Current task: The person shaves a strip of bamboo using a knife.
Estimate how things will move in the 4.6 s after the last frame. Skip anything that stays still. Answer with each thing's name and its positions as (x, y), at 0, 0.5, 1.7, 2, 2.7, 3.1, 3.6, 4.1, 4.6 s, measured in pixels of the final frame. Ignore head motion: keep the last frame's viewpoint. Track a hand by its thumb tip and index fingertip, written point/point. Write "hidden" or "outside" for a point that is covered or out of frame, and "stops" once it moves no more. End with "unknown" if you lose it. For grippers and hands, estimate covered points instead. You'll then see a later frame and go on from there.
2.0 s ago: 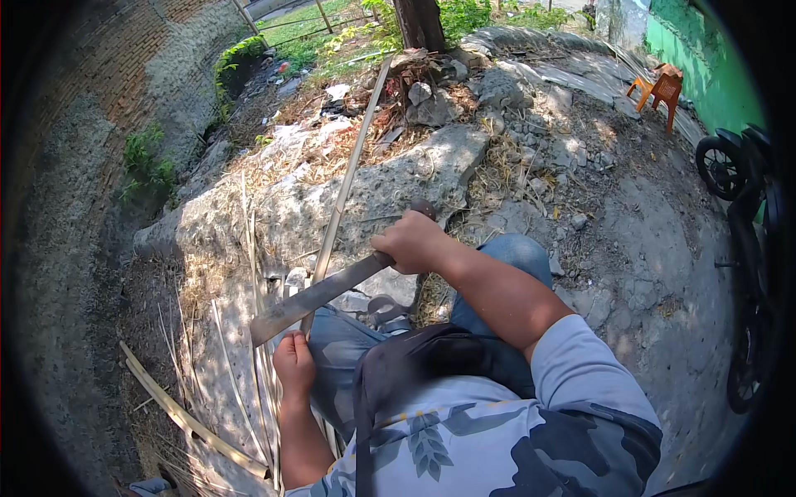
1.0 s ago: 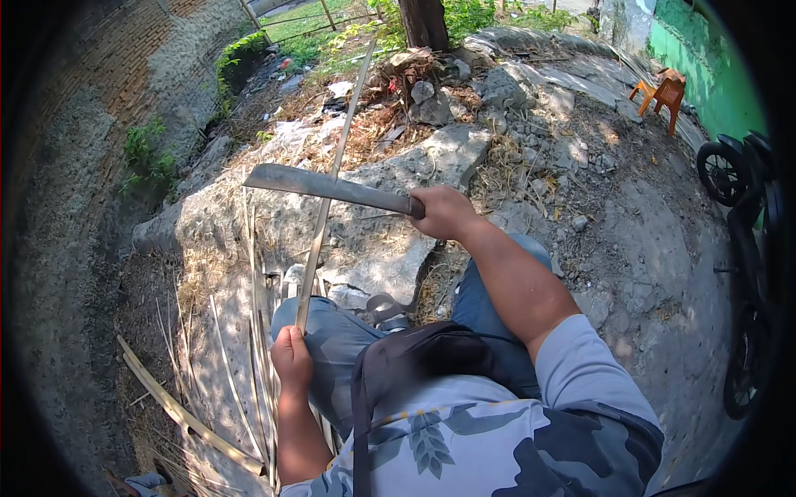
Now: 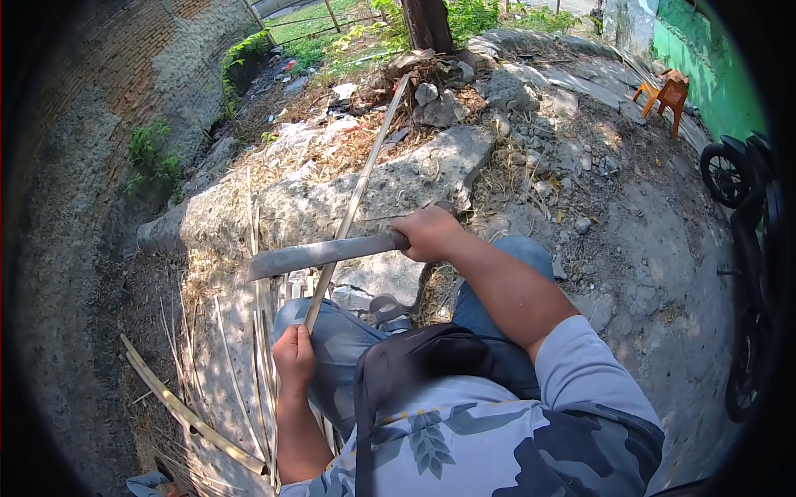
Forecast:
machete with brown handle: (336, 251) (327, 256) (341, 182) (324, 266) (320, 243) (335, 182) (322, 257) (337, 184) (323, 249)
long bamboo strip: (346, 224) (331, 226) (325, 230) (327, 231) (312, 216) (307, 217) (302, 221) (305, 216) (297, 215)
right hand: (405, 245)/(404, 236) (399, 254)/(398, 241) (413, 212)/(416, 201) (395, 254)/(393, 244) (400, 242)/(401, 232) (414, 210)/(416, 199) (399, 244)/(399, 235) (412, 216)/(414, 205) (403, 238)/(402, 230)

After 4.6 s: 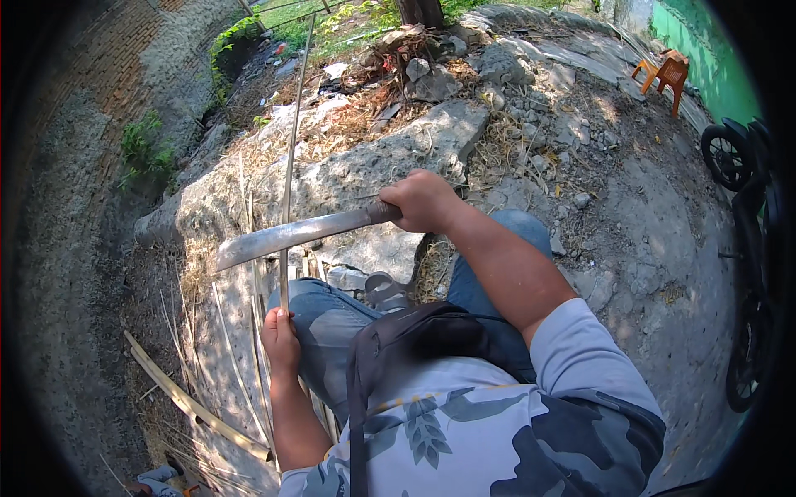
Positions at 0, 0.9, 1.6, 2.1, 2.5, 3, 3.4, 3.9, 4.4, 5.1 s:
machete with brown handle: (313, 229) (320, 178) (320, 194) (314, 201) (323, 175) (313, 217) (313, 218) (313, 218) (312, 217) (310, 233)
long bamboo strip: (287, 196) (288, 198) (294, 212) (291, 215) (296, 207) (292, 202) (291, 203) (291, 203) (290, 202) (286, 207)
right hand: (396, 215)/(394, 206) (396, 204)/(399, 195) (398, 206)/(401, 196) (395, 210)/(394, 199) (400, 201)/(402, 193) (397, 220)/(395, 211) (398, 221)/(394, 212) (398, 225)/(392, 216) (393, 226)/(392, 217) (387, 229)/(386, 218)

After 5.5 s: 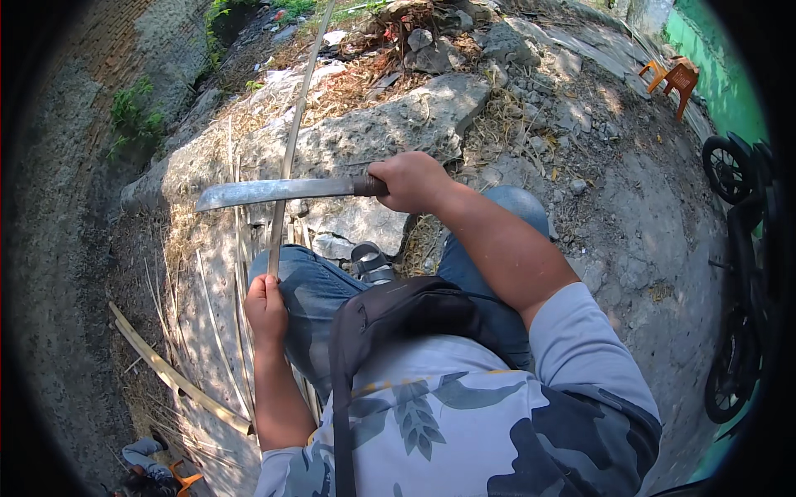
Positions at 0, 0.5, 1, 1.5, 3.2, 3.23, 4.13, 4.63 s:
machete with brown handle: (298, 189) (304, 181) (301, 202) (298, 233) (304, 245) stops
long bamboo strip: (287, 168) (300, 165) (303, 174) (309, 187) (300, 186) stops
right hand: (381, 191)/(382, 179) (391, 188)/(390, 178) (388, 191)/(387, 181) (378, 211)/(376, 202) (382, 212)/(379, 205) stops

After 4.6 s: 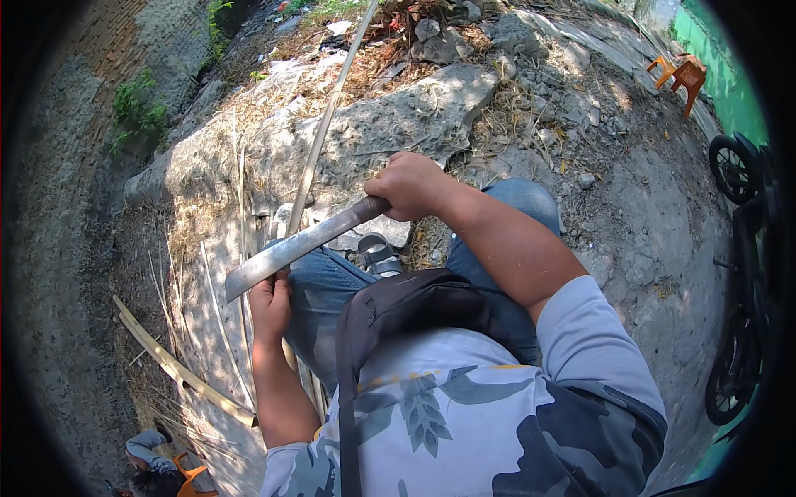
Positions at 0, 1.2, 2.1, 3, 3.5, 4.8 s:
machete with brown handle: (311, 239) (309, 236) (301, 237) (302, 222) (297, 215) (300, 204)
long bamboo strip: (308, 174) (309, 173) (292, 173) (293, 177) (294, 175) (306, 174)
left hand: (281, 271)/(291, 267) (282, 268)/(289, 264) (276, 272)/(281, 271) (302, 288)/(290, 288) (301, 299)/(294, 299) (298, 319)/(296, 315)
right hand: (389, 208)/(387, 199) (389, 209)/(384, 200) (385, 214)/(380, 205) (386, 195)/(386, 186) (385, 196)/(384, 187) (387, 190)/(388, 181)

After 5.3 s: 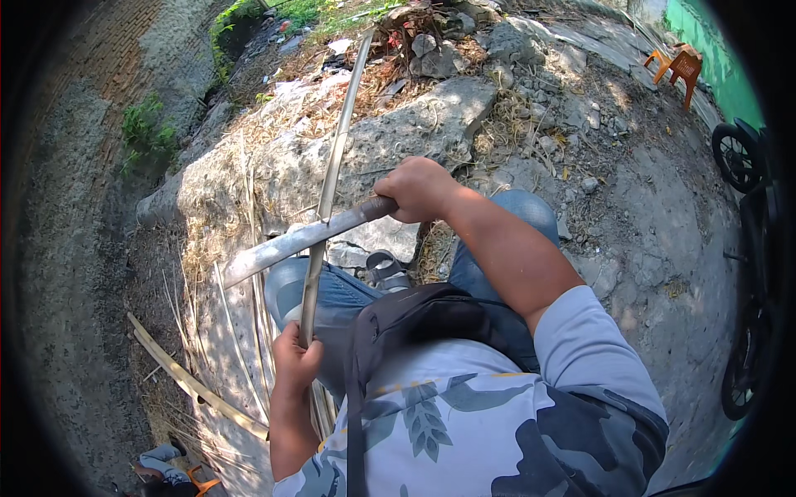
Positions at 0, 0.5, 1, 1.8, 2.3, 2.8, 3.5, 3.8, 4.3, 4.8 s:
machete with brown handle: (315, 232) (314, 229) (314, 237) (313, 232) (316, 230) (316, 238) (311, 222) (307, 243) (306, 225) (303, 205)
long bamboo strip: (327, 201) (328, 204) (327, 203) (325, 200) (326, 201) (328, 201) (332, 193) (333, 196) (331, 194) (315, 184)
left hand: (315, 337)/(313, 333) (317, 336)/(315, 332) (319, 337)/(317, 333) (318, 337)/(315, 333) (320, 338)/(318, 332) (321, 337)/(319, 330) (315, 320)/(311, 331) (311, 314)/(313, 326) (309, 311)/(313, 324) (304, 317)/(311, 328)

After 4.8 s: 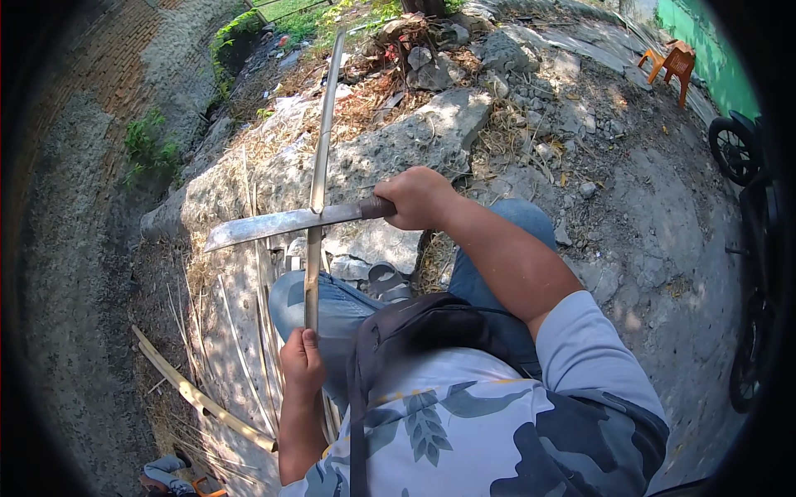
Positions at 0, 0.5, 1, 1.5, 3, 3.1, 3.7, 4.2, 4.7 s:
machete with brown handle: (306, 219) (307, 216) (313, 221) (321, 225) (315, 209) (315, 210) (327, 157) (322, 185) (316, 260)
long bamboo strip: (317, 199) (322, 200) (325, 202) (334, 205) (323, 223) (322, 225) (319, 217) (320, 216) (328, 216)
left hand: (309, 328)/(315, 339) (311, 329)/(318, 341) (307, 333)/(314, 342) (312, 331)/(316, 339) (314, 338)/(325, 348) (314, 338)/(326, 348) (307, 344)/(318, 354) (310, 347)/(320, 356) (317, 339)/(326, 347)
right hand: (391, 212)/(391, 203) (394, 223)/(390, 215) (397, 210)/(395, 201) (401, 215)/(396, 206) (398, 209)/(397, 198) (398, 209)/(397, 198) (407, 181)/(410, 172) (403, 194)/(403, 184) (392, 227)/(389, 218)

